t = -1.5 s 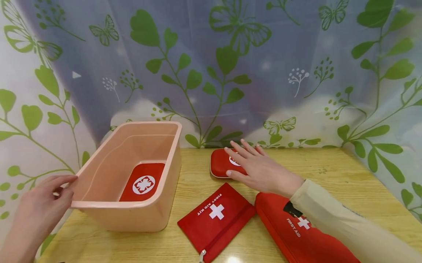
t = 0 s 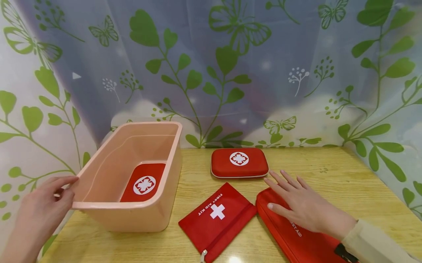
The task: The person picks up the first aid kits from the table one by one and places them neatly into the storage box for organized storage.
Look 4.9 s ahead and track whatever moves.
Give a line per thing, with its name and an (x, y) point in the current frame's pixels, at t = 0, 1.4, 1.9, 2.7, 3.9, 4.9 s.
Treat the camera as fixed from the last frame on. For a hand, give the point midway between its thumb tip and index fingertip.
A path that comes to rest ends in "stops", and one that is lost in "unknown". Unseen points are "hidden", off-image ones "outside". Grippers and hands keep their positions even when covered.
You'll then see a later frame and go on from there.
large red zippered first aid bag: (302, 232) (301, 229) (302, 229) (298, 232) (300, 223) (295, 217)
right hand: (263, 189) (282, 203) (289, 201) (300, 209) (304, 198) (301, 190)

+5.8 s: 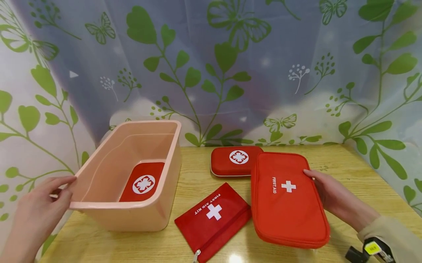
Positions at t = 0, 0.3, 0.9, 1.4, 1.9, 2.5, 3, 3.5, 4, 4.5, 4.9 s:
large red zippered first aid bag: (288, 196) (285, 191) (282, 182) (280, 177) (276, 173) (270, 167) (268, 161) (262, 157) (256, 153) (253, 150) (249, 147)
right hand: (296, 169) (295, 165) (293, 158) (292, 154) (289, 150) (285, 144) (284, 140) (278, 136) (273, 132) (270, 129) (267, 126)

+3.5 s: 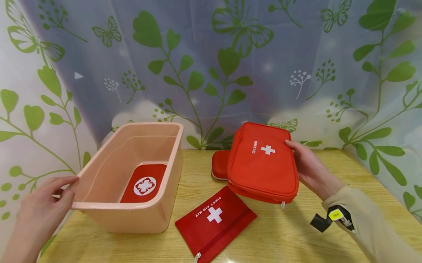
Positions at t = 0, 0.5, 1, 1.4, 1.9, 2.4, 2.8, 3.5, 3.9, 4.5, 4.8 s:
large red zippered first aid bag: (263, 161) (258, 156) (254, 154) (250, 151) (244, 146) (237, 143) (233, 141) (226, 140) (221, 139) (218, 137) (214, 136)
right hand: (279, 140) (275, 136) (271, 134) (268, 130) (264, 127) (258, 122) (255, 122) (248, 121) (244, 119) (242, 118) (239, 117)

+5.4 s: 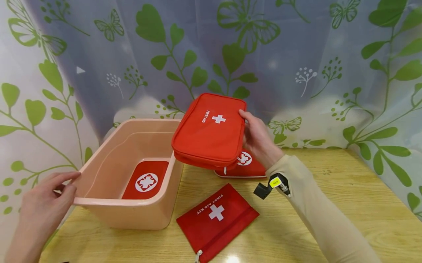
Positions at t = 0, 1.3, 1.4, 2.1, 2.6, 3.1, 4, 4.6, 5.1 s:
large red zippered first aid bag: (210, 130) (196, 131) (194, 131) (189, 131) (185, 131) (181, 130) (174, 132) (168, 134) (166, 136)
right hand: (236, 113) (224, 113) (223, 114) (218, 113) (213, 113) (211, 112) (203, 113) (198, 115) (195, 117)

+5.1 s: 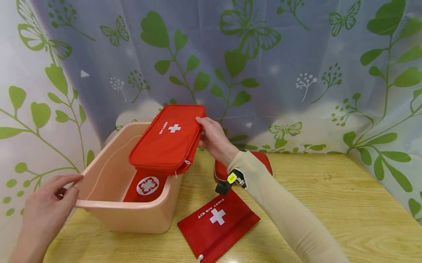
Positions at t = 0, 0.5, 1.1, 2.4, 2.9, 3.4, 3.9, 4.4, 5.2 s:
large red zippered first aid bag: (167, 140) (164, 141) (159, 144) (150, 166) (149, 175) stops
right hand: (197, 121) (193, 122) (186, 124) (169, 132) (166, 139) unknown

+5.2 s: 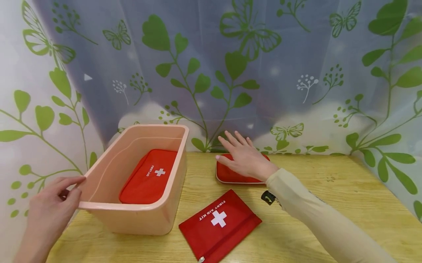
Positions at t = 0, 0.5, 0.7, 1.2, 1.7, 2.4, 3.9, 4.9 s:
red hard-shell first aid case with round white emblem: (242, 169) (242, 169) (242, 169) (242, 169) (243, 167) (241, 167) (249, 169) (250, 169)
right hand: (218, 147) (227, 149) (230, 150) (239, 156) (243, 164) (245, 168) (248, 176) (252, 159)

